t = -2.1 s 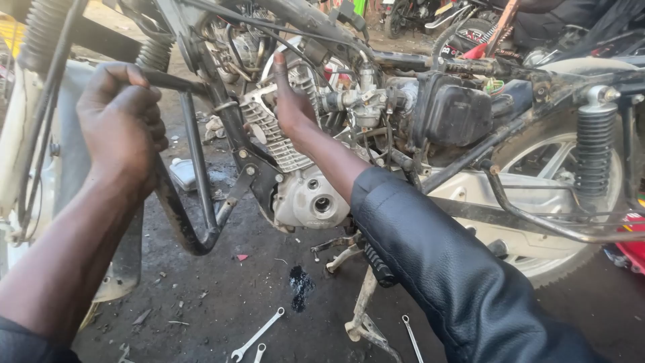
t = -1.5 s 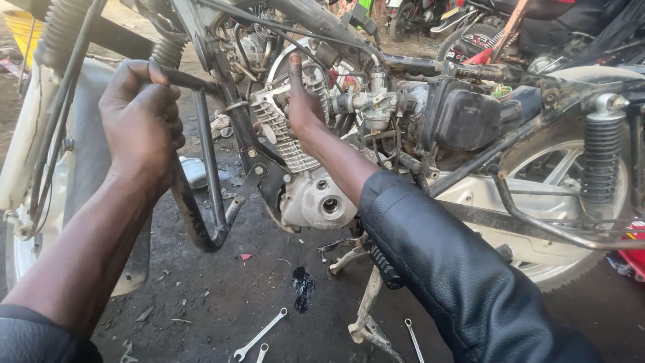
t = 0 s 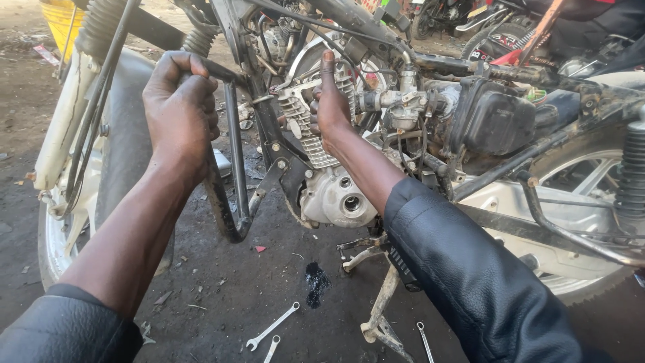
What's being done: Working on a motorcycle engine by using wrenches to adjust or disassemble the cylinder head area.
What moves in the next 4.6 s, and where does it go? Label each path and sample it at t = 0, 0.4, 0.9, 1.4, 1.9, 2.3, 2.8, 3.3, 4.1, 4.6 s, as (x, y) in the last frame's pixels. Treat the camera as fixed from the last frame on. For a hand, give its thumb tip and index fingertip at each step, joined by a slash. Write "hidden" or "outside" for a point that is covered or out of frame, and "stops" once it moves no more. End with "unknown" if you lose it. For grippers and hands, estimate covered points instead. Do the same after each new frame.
left hand: (206, 93)/(201, 78) (208, 91)/(202, 79) (210, 87)/(209, 79) (207, 77)/(204, 64) (211, 76)/(206, 67) (209, 84)/(205, 71) (215, 94)/(207, 81) (207, 89)/(202, 78) (214, 87)/(210, 78) (194, 81)/(194, 85)
right hand: (329, 58)/(314, 85) (332, 58)/(327, 62) (331, 56)/(329, 54) (334, 43)/(322, 89) (336, 21)/(321, 76) (338, 33)/(328, 86) (341, 50)/(329, 66) (332, 51)/(317, 91) (340, 53)/(329, 62) (366, 223)/(385, 244)

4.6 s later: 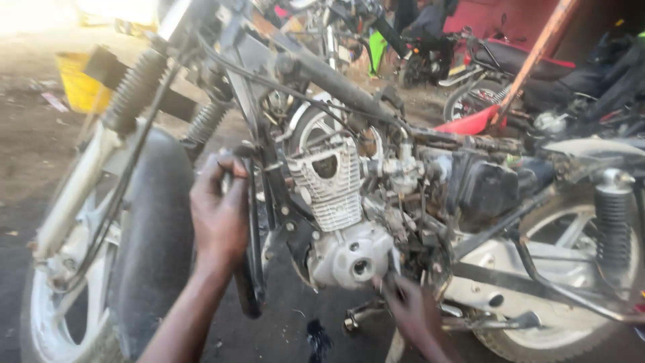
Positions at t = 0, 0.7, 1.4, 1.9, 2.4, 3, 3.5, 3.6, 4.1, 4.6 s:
small silver wrench: (395, 263) (386, 283) (384, 284) (414, 305) (413, 281) (411, 280) stops
left hand: (241, 175)/(243, 180) (244, 169)/(246, 155) (227, 155)/(224, 170) (222, 158)/(213, 166) (230, 146)/(228, 144) (232, 148)/(228, 135) (231, 142)/(225, 131) (231, 144)/(220, 130) (244, 171)/(239, 165) (244, 172)/(238, 146)
right hand: (376, 283)/(395, 303) (389, 306)/(395, 302) (396, 305)/(391, 301) (397, 316)/(405, 304) (396, 312)/(409, 305) (396, 308)/(410, 287) (389, 307)/(402, 296) (388, 307)/(399, 295) (403, 316)/(414, 293) (403, 319)/(416, 293)

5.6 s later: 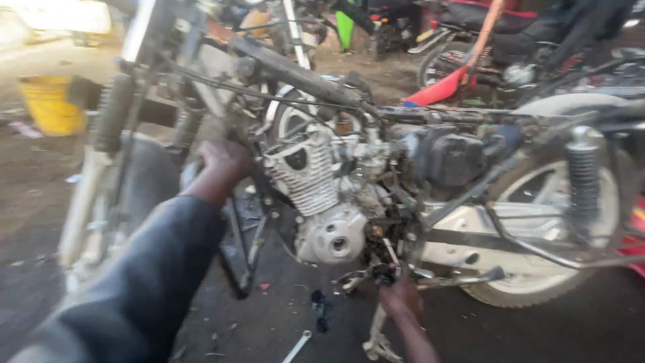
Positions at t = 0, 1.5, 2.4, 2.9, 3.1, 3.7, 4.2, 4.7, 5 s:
small silver wrench: (391, 253) (309, 173) (288, 156) (296, 160) (298, 165) (305, 181) hidden hidden hidden
left hand: (237, 152)/(229, 150) (228, 152)/(225, 155) (245, 169)/(229, 169) (250, 171)/(230, 169) (239, 162)/(227, 159) (223, 165)/(205, 161) (226, 163)/(214, 165) (218, 165)/(210, 161) (232, 161)/(227, 155)
right hand: (380, 273)/(395, 267) (314, 184)/(305, 170) (278, 167)/(288, 166) (287, 171)/(280, 171) (268, 156)/(270, 165) (289, 130)/(290, 129) (292, 134)/(295, 135) (294, 136)/(297, 129) (293, 131)/(297, 168)

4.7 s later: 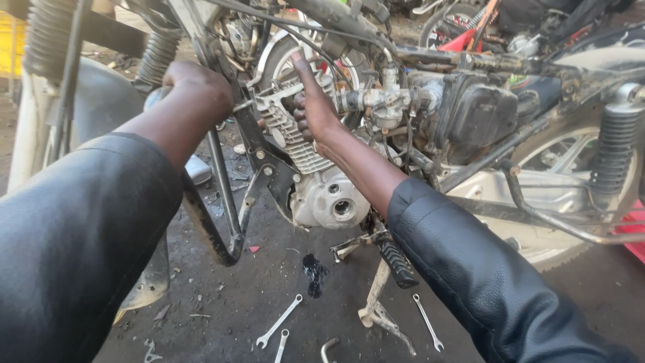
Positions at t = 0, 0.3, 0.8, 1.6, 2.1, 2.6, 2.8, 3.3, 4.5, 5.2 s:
left hand: (197, 104)/(186, 100) (215, 102)/(208, 95) (218, 123)/(204, 97) (224, 119)/(194, 87) (219, 111)/(190, 93) (219, 118)/(185, 102) (221, 117)/(182, 107) (220, 121)/(182, 101) (224, 119)/(191, 93) (222, 109)/(188, 111)
right hand: (300, 56)/(299, 60) (302, 44)/(303, 104) (305, 61)/(303, 115) (314, 74)/(297, 88) (324, 69)/(310, 82) (293, 77)/(313, 122) (293, 77)/(312, 121) (287, 82)/(309, 124) (310, 72)/(318, 118) (319, 71)/(321, 117)

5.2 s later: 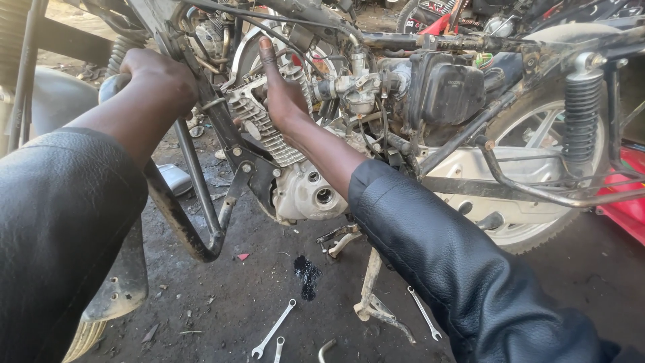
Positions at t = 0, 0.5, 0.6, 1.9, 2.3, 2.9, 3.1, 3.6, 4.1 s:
left hand: (180, 101)/(143, 104) (147, 93)/(136, 96) (154, 94)/(137, 98) (189, 102)/(164, 106) (168, 92)/(150, 100) (153, 93)/(144, 96) (180, 129)/(149, 108) (181, 105)/(149, 111) (90, 57)/(74, 56)
right hand: (266, 45)/(276, 96) (260, 38)/(266, 94) (255, 34)/(258, 64) (230, 26)/(232, 85) (224, 17)/(226, 78) (235, 40)/(240, 94) (191, 116)/(209, 146) (353, 256)/(370, 248) (353, 247)/(372, 244)

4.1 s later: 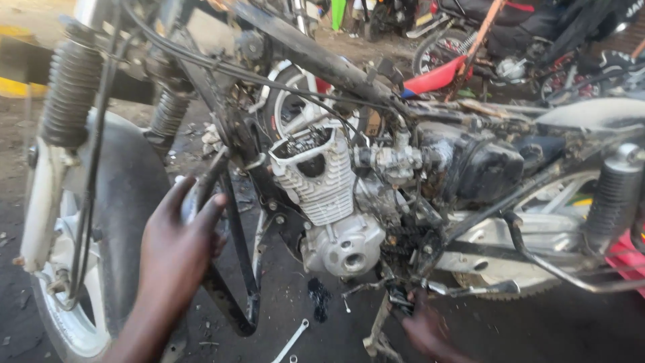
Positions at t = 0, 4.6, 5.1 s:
right hand: (392, 304)/(408, 300) outside outside

